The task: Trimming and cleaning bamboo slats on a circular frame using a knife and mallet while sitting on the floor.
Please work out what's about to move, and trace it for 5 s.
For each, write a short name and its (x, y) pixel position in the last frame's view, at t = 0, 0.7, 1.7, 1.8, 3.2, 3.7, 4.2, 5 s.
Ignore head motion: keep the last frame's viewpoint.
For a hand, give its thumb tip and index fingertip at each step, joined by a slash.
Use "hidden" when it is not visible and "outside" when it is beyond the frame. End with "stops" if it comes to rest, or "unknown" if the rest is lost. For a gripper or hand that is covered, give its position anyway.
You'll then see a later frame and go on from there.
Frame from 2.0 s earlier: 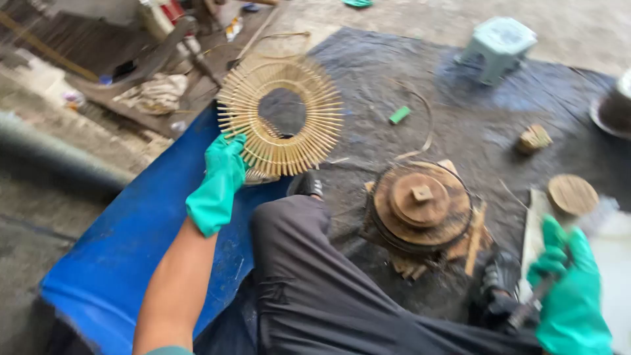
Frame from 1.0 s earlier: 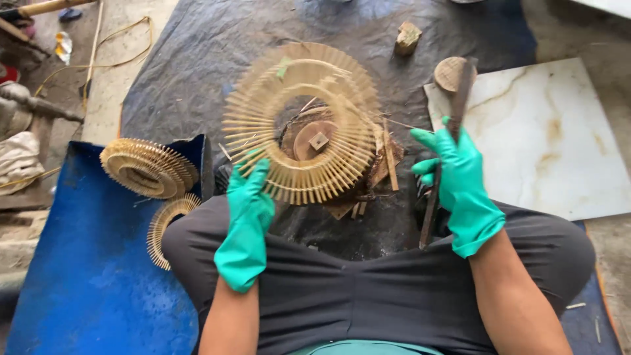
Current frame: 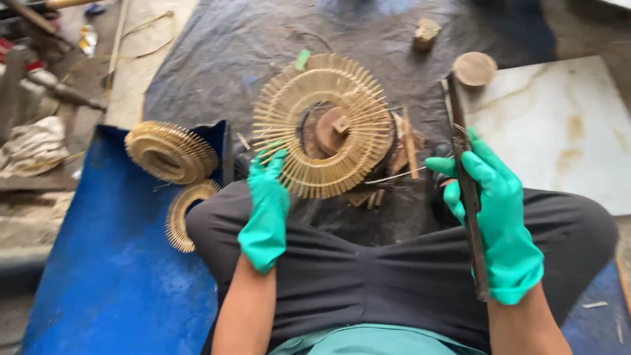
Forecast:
circular bamboo slat frame: (322, 126) (357, 111) (372, 104) (369, 110) (357, 112) stops
long dark knife: (467, 185) (407, 219) (414, 216) (419, 223) (400, 216) (405, 222) (409, 224) (400, 215)
thin bamboo strip: (409, 173) (363, 181) (369, 175) (375, 178) (361, 204) (360, 171) (362, 172) (359, 205)
left hand: (280, 154)/(275, 145) (309, 150)/(305, 138) (316, 149)/(311, 136) (315, 150)/(310, 136) (317, 150)/(307, 134) (309, 149)/(303, 137) (311, 151)/(301, 135) (315, 150)/(303, 134)
right hand: (468, 152)/(457, 129) (395, 185)/(380, 161) (402, 178)/(385, 156) (393, 189)/(376, 177) (382, 187)/(363, 167) (385, 183)/(375, 163) (382, 188)/(368, 167) (384, 185)/(366, 164)

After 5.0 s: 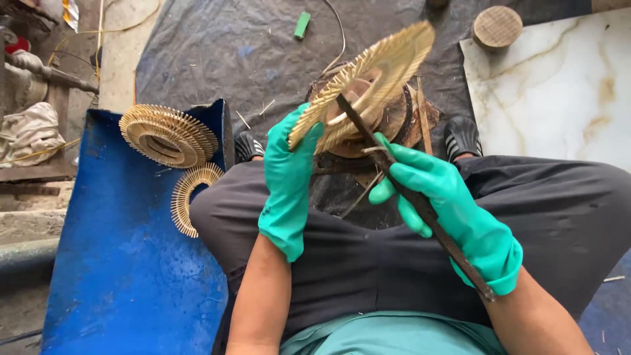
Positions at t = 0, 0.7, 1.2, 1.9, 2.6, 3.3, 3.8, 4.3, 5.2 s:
circular bamboo slat frame: (361, 87) (353, 85) (362, 84) (348, 78) (360, 74) (360, 74) (375, 73) (375, 79) (367, 75)
long dark knife: (414, 197) (420, 212) (417, 198) (422, 205) (413, 184) (423, 206) (413, 198) stops
thin bamboo strip: (369, 187) (370, 160) (372, 187) (378, 161) (384, 134) (372, 160) (367, 188) (370, 187) (364, 160)
left hand: (319, 128)/(305, 110) (311, 129)/(303, 117) (319, 127)/(310, 110) (306, 128)/(297, 115) (310, 127)/(301, 115) (308, 127)/(298, 115) (321, 127)/(308, 109) (324, 129)/(310, 113) (312, 127)/(303, 113)
right hand: (396, 165)/(375, 142) (390, 179)/(373, 155) (402, 167)/(379, 145) (396, 174)/(374, 152) (400, 159)/(386, 131) (392, 173)/(372, 154) (395, 167)/(373, 145) (399, 164)/(373, 147) (394, 160)/(377, 137)

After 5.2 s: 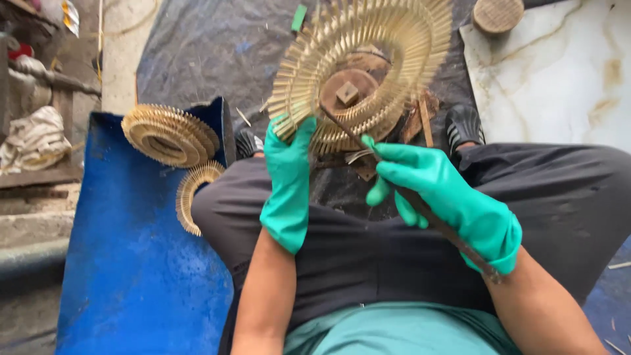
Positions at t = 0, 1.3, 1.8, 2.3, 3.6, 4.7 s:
circular bamboo slat frame: (361, 71) (359, 80) (366, 79) (354, 77) (363, 84) (356, 81)
thin bamboo strip: (359, 156) (357, 161) (369, 181) (372, 139) (362, 162) (358, 164)
right hand: (388, 155)/(371, 132) (383, 171)/(370, 151) (392, 162)/(371, 143) (392, 162)/(377, 133) (388, 172)/(369, 151) (384, 170)/(376, 152)

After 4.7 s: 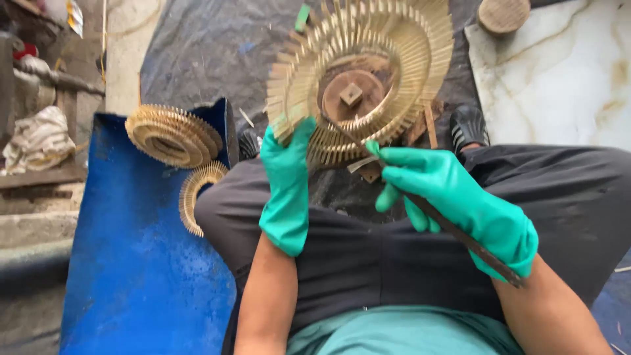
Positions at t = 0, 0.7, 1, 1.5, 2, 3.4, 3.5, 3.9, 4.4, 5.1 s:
circular bamboo slat frame: (360, 78) (367, 82) (363, 81) (375, 80) (360, 80) (350, 120) (349, 115) (349, 120) stops
long dark knife: (419, 201) (419, 204) (420, 202) (421, 193) (428, 208) (408, 130) (405, 137) stops
thin bamboo strip: (362, 163) (375, 149) (363, 161) (377, 181) (363, 158) hidden hidden hidden hidden hidden
left hand: (308, 127)/(298, 113) (307, 127)/(299, 118) (302, 128)/(294, 118) (307, 128)/(299, 115) (303, 126)/(294, 116) (346, 170)/(348, 159) (343, 176)/(349, 161) (315, 132)/(303, 128) (308, 128)/(298, 130) (305, 124)/(296, 126)
right hand: (387, 168)/(379, 150) (398, 151)/(385, 130) (390, 165)/(371, 145) (398, 161)/(381, 146) (393, 160)/(378, 139) (416, 94)/(417, 101) (398, 98)/(408, 98) (390, 110)/(399, 105) (389, 114)/(407, 116) (386, 111)/(403, 113)

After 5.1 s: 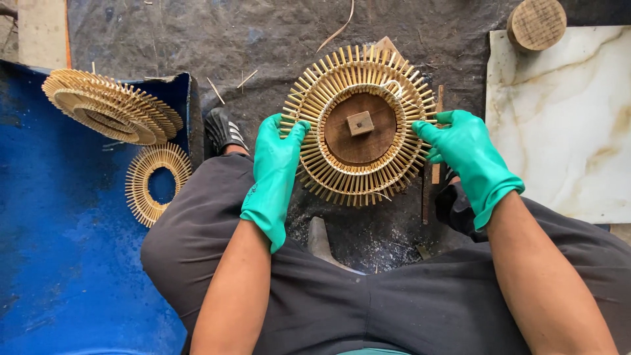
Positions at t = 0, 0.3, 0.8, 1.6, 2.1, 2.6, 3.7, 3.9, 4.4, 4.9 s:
circular bamboo slat frame: (359, 126) (360, 126) (354, 122) (356, 126) (365, 121) (367, 121) (376, 135) stops
left hand: (304, 122)/(291, 117) (305, 118)/(285, 107) (373, 143)/(350, 97) (369, 157)/(364, 107) (374, 160)/(369, 110) (354, 159)/(372, 126) (370, 156)/(373, 103) (365, 165)/(392, 125) (375, 168)/(398, 116) (363, 168)/(391, 123)
right hand: (415, 123)/(432, 121) (411, 131)/(424, 120) (420, 118)/(431, 133) (409, 122)/(421, 127) (397, 114)/(438, 105) (411, 137)/(417, 150) (439, 110)/(462, 104) (422, 113)/(440, 107) (404, 133)/(412, 128) (457, 132)/(442, 131)

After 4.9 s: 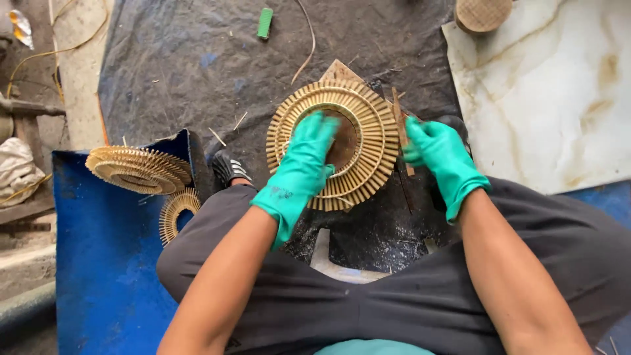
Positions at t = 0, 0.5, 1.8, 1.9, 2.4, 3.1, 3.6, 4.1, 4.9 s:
circular bamboo slat frame: (332, 145) (324, 155) (317, 141) (317, 142) (316, 143) (321, 148) (321, 148) (321, 142) (328, 144)
long dark knife: (399, 158) (390, 154) (404, 149) (407, 147) (427, 160) (401, 170) (500, 159) (428, 220) (429, 221)
thin bamboo strip: hidden hidden (411, 136) (428, 123) (476, 157) (414, 210) (375, 243) stops
left hand: (332, 173)/(346, 127) (329, 173)/(320, 126) (331, 160)/(303, 118) (329, 163)/(308, 118) (333, 166)/(313, 121) (352, 216)/(347, 211) (310, 210)/(295, 187) (339, 159)/(310, 118) (340, 167)/(322, 119)
right hand: (405, 122)/(398, 123) (386, 161)/(400, 153) (407, 150)/(408, 150) (416, 147)/(412, 149) (421, 167)/(416, 159) (398, 181)/(400, 155) (493, 161)/(493, 131) (418, 180)/(415, 161) (413, 186)/(404, 172)

